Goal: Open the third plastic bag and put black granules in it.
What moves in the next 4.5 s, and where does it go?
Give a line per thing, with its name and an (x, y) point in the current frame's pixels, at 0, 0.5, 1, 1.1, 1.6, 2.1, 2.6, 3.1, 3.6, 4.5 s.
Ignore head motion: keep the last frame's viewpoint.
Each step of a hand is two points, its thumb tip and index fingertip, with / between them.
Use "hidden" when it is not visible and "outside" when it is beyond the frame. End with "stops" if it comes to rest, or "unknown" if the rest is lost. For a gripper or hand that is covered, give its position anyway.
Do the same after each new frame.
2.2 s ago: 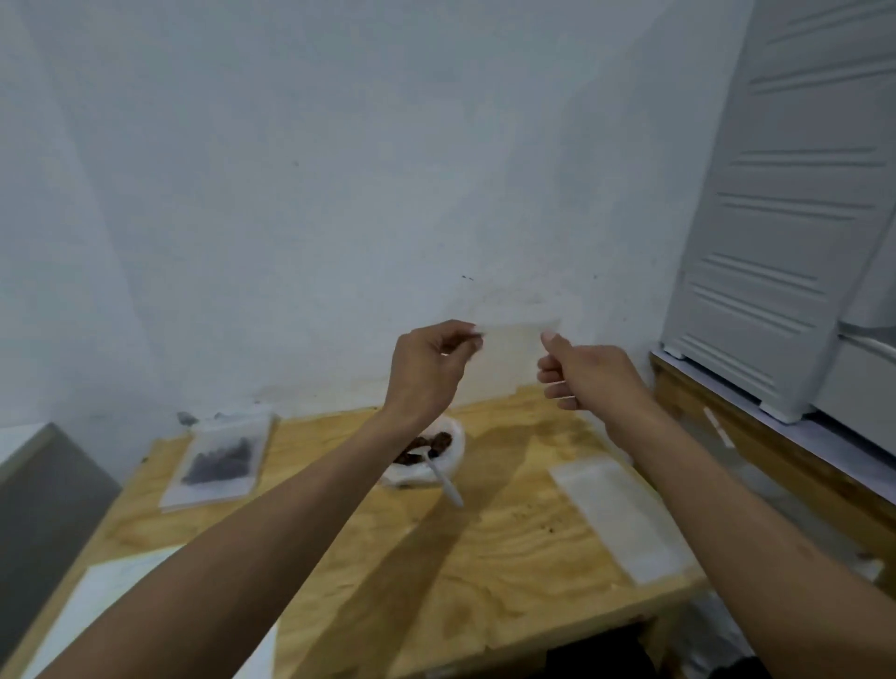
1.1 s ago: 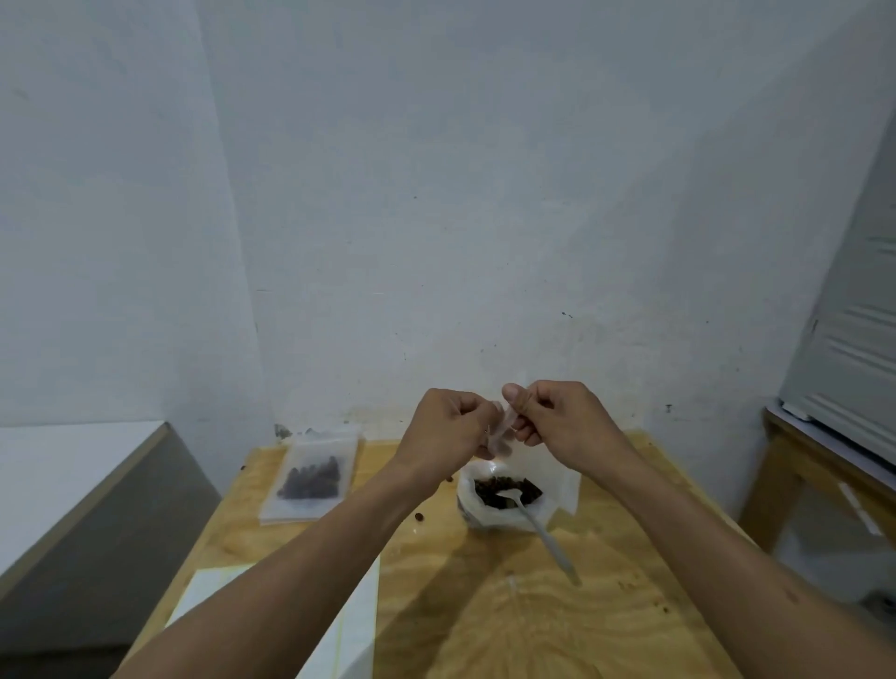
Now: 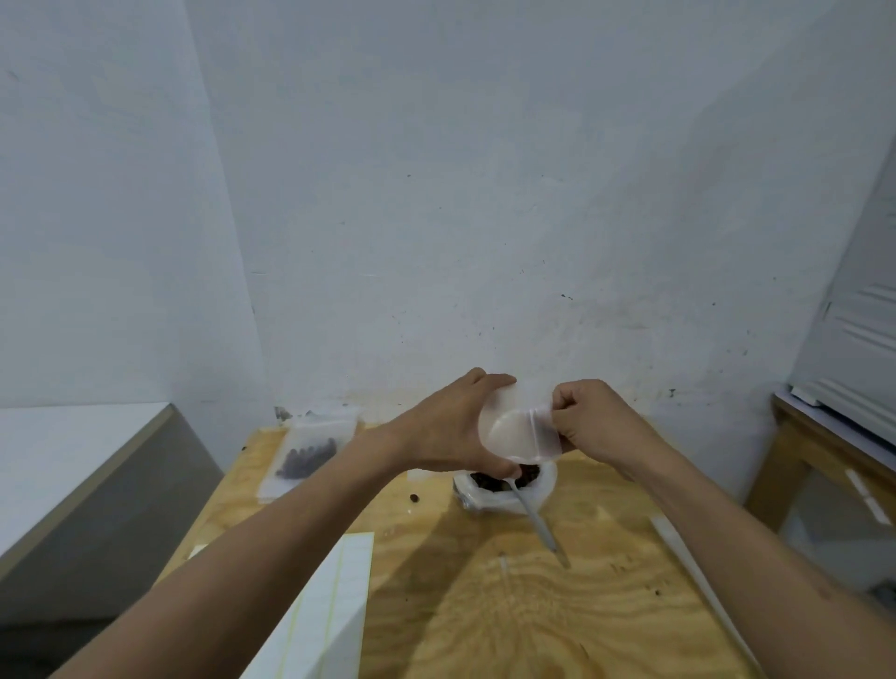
translucent zip plastic bag: (515, 428) (513, 429) (467, 440) (448, 440) (433, 491) (430, 480) (425, 477) (437, 489) (420, 486) (437, 490)
metal spoon: (536, 519) (536, 519) (536, 519) (536, 519) (542, 455) (554, 470) (538, 419) (556, 465) (560, 466) (571, 426)
left hand: (516, 469)/(511, 376) (525, 476)/(510, 384) (501, 459)/(478, 391) (488, 453)/(461, 393) (491, 466)/(465, 435) (489, 456)/(465, 421) (472, 481)/(455, 422) (497, 464)/(480, 454) (481, 467)/(462, 434) (498, 469)/(479, 440)
right hand: (552, 420)/(558, 428) (515, 417)/(506, 419) (542, 428)/(530, 417) (559, 470)/(530, 444) (549, 447)/(546, 448) (585, 462)/(573, 481) (565, 401)/(557, 426) (581, 439)/(585, 472) (588, 456)/(577, 475) (597, 404)/(609, 444)

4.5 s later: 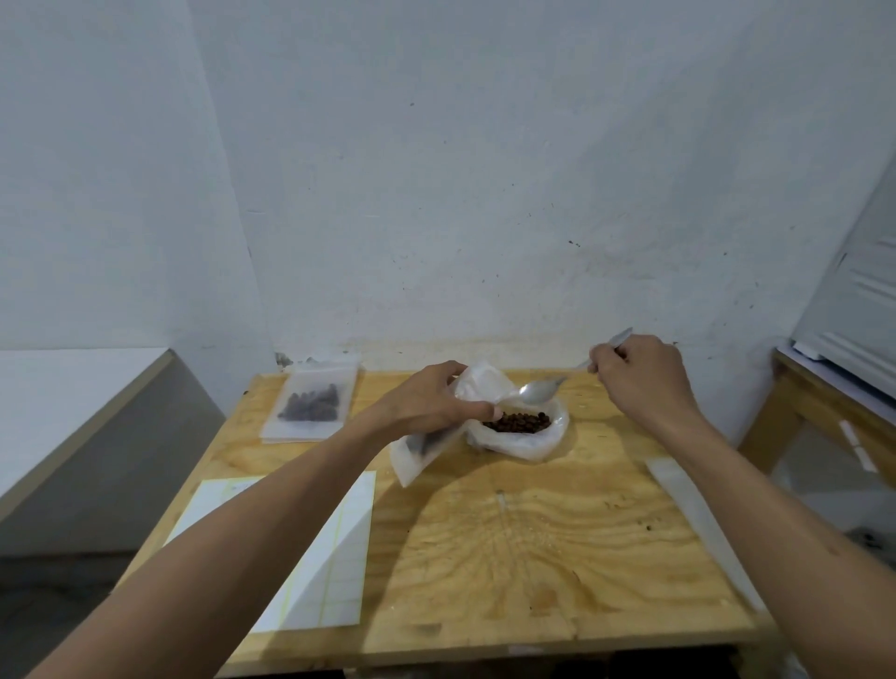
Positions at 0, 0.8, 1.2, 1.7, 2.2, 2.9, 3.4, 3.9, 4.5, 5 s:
translucent zip plastic bag: (438, 431) (422, 428) (402, 414) (397, 414) (430, 396) (483, 388) (482, 423) (466, 429) (445, 402) (431, 397)
metal spoon: (574, 370) (564, 396) (522, 350) (524, 332) (552, 414) (557, 422) stops
left hand: (499, 411)/(481, 385) (482, 404)/(461, 378) (456, 389)/(435, 381) (451, 378)/(429, 362) (474, 355)/(451, 344) (481, 317)/(466, 318) (478, 346)/(480, 355) (470, 349)/(472, 360) (433, 326)/(438, 334) (417, 388)/(407, 389)
right hand: (601, 349)/(611, 388) (599, 386)/(585, 403) (551, 336)/(536, 361) (552, 314)/(539, 339) (575, 399)/(571, 430) (494, 409)/(497, 412) (504, 350)/(512, 342) (486, 350)/(489, 372) (499, 347)/(512, 377) (450, 381)/(456, 394)

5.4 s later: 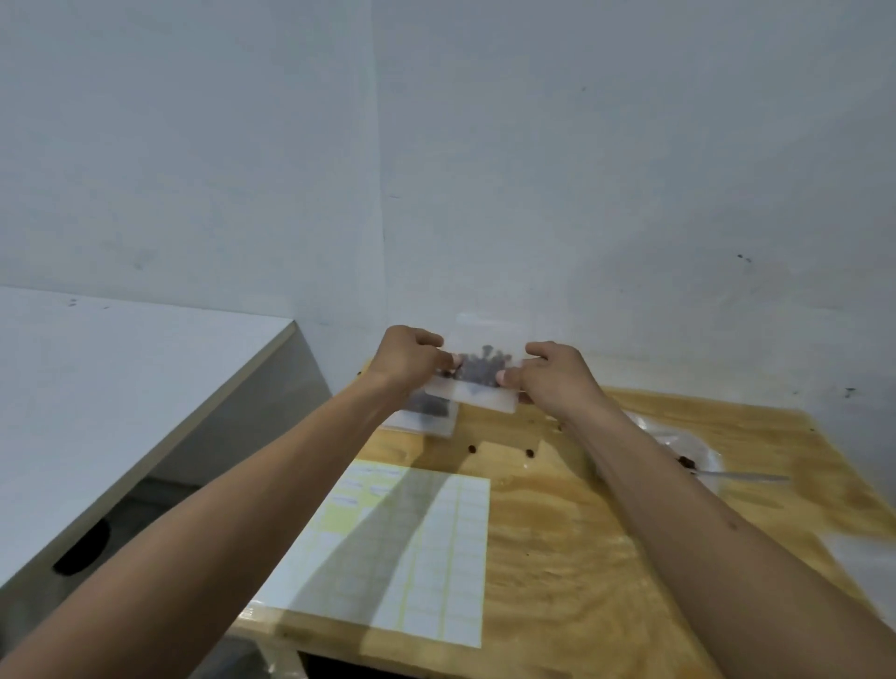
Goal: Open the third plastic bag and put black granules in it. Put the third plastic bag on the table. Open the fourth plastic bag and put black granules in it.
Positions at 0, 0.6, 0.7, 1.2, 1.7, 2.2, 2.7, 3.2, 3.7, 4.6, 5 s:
translucent zip plastic bag: (484, 364) (419, 388) (419, 387) (430, 392) stops
translucent zip plastic bag: (865, 571) (865, 571) (865, 571) (865, 571) (865, 571) outside outside (782, 380) (692, 346) (665, 393) (685, 391)
left hand: (455, 365)/(438, 350) (408, 386)/(391, 397) (407, 387)/(393, 396) (444, 358)/(420, 340) (788, 429)/(746, 389) outside/(864, 543) outside/(887, 487) (782, 347)/(793, 340) (714, 375)/(696, 350) (669, 366)/(678, 365) (693, 364)/(703, 361)
right hand: (494, 378)/(526, 348) (437, 391)/(447, 414) (438, 392)/(448, 412) (522, 365)/(534, 355) (862, 467)/(877, 460) outside outside outside (739, 352)/(721, 368) (707, 384)/(706, 417) (730, 373)/(720, 391)

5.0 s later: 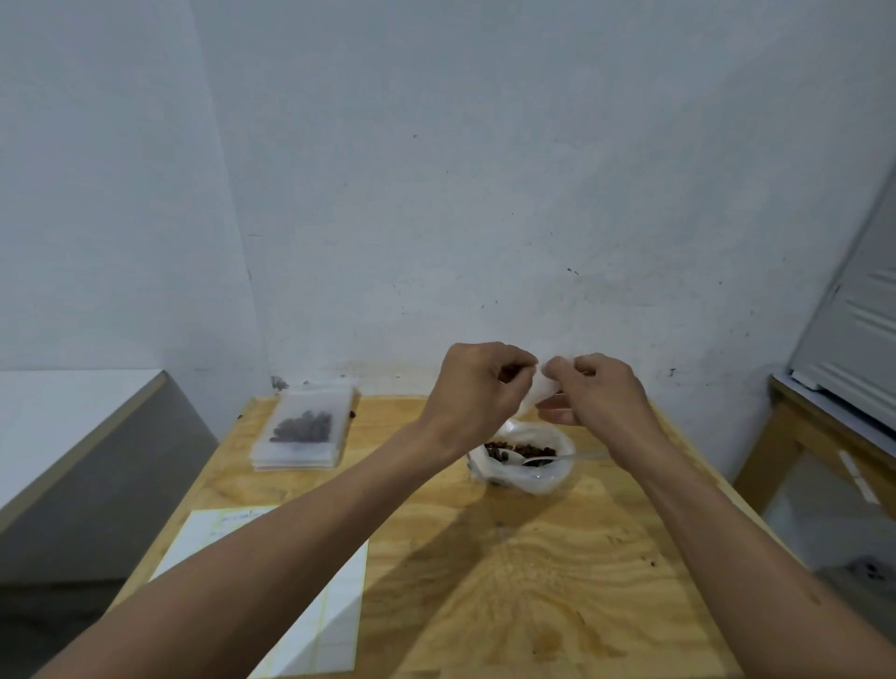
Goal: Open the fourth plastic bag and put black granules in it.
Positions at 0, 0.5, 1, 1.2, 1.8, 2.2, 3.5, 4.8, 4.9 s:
translucent zip plastic bag: (539, 389) (526, 402) (528, 416) (519, 417) (484, 416) (445, 458) (438, 441) (453, 453) (441, 455)
metal spoon: (549, 458) (549, 458) (549, 458) (549, 458) (549, 458) (562, 442) (579, 423) (582, 454) (572, 448)
open white bag of dark granules: (522, 456) (522, 456) (522, 456) (522, 456) (522, 456) (522, 456) (522, 456) (543, 463) (528, 456)
left hand: (520, 365)/(529, 361) (535, 451)/(532, 362) (546, 464)/(526, 379) (545, 462)/(527, 382) (512, 435)/(492, 373) (515, 431)/(483, 426) (495, 418)/(464, 409) (535, 431)/(489, 440) (517, 425)/(474, 437)
right hand: (553, 368)/(550, 384) (556, 413)/(544, 417) (538, 426)/(540, 428) (527, 422)/(527, 425) (562, 406)/(568, 395) (584, 440)/(588, 451) (632, 412)/(617, 425) (622, 441)/(606, 464) (624, 439)/(608, 457)

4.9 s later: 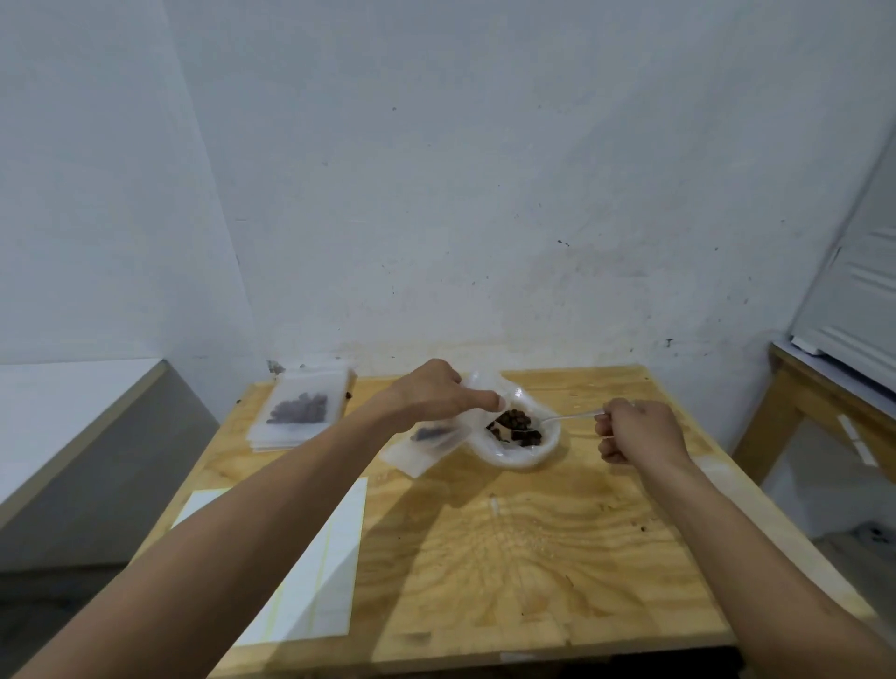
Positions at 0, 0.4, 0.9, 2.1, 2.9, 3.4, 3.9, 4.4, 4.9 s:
translucent zip plastic bag: (437, 431) (430, 421) (427, 428) (422, 421) (416, 408) (450, 385) (476, 388) (471, 425) (468, 439)
metal spoon: (560, 419) (575, 369) (545, 332) (564, 364) (527, 377) (500, 445) stops
open white bag of dark granules: (514, 427) (503, 418) (491, 407) stops
left hand: (505, 398)/(466, 412) (486, 390)/(460, 378) (486, 396)/(461, 391) (477, 384)/(453, 381) (466, 355)/(434, 378) (470, 317)/(446, 334) (451, 312)/(453, 321) (472, 338)/(469, 359) (475, 349)/(473, 370)
right hand: (615, 409)/(599, 427) (629, 359)/(615, 371) (591, 300)/(580, 325) (616, 355)/(603, 367) (538, 371)/(537, 379) (519, 449)/(492, 416) (487, 407)/(484, 405) (502, 351)/(506, 355) (483, 368)/(488, 378)

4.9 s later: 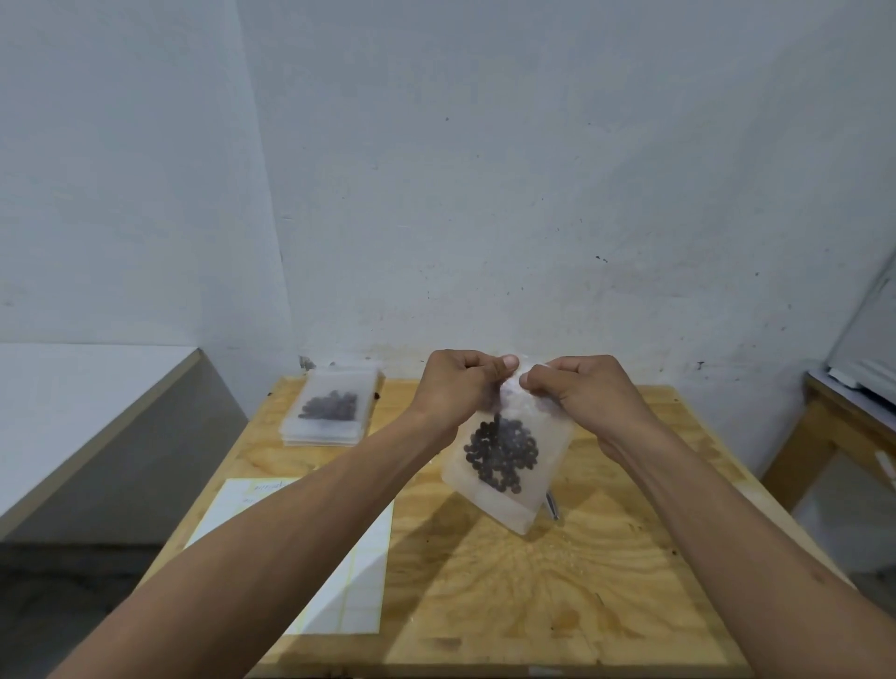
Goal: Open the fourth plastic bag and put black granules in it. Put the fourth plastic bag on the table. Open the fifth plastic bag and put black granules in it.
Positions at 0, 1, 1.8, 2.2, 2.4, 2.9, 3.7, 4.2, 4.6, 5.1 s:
translucent zip plastic bag: (507, 448) (471, 378) (338, 374) (328, 396) (328, 396) (344, 399) stops
translucent zip plastic bag: (770, 511) (770, 511) (770, 511) (770, 511) (770, 511) (770, 511) (734, 555) (702, 504) (627, 399) (572, 350)
left hand: (514, 359)/(511, 380) (462, 344)/(435, 365) (330, 376)/(315, 366) (313, 398)/(306, 401) (312, 395)/(306, 400) (354, 370)/(339, 350) (720, 521)/(673, 457) (671, 459)/(682, 462) (623, 374)/(632, 374) (574, 353)/(564, 354)
right hand: (522, 378)/(526, 389) (503, 385)/(496, 390) (353, 389)/(363, 394) (339, 400)/(354, 413) (337, 400)/(353, 411) (426, 370)/(438, 358) (743, 527)/(783, 535) (725, 464)/(749, 447) (674, 340)/(663, 394) (581, 320)/(577, 350)

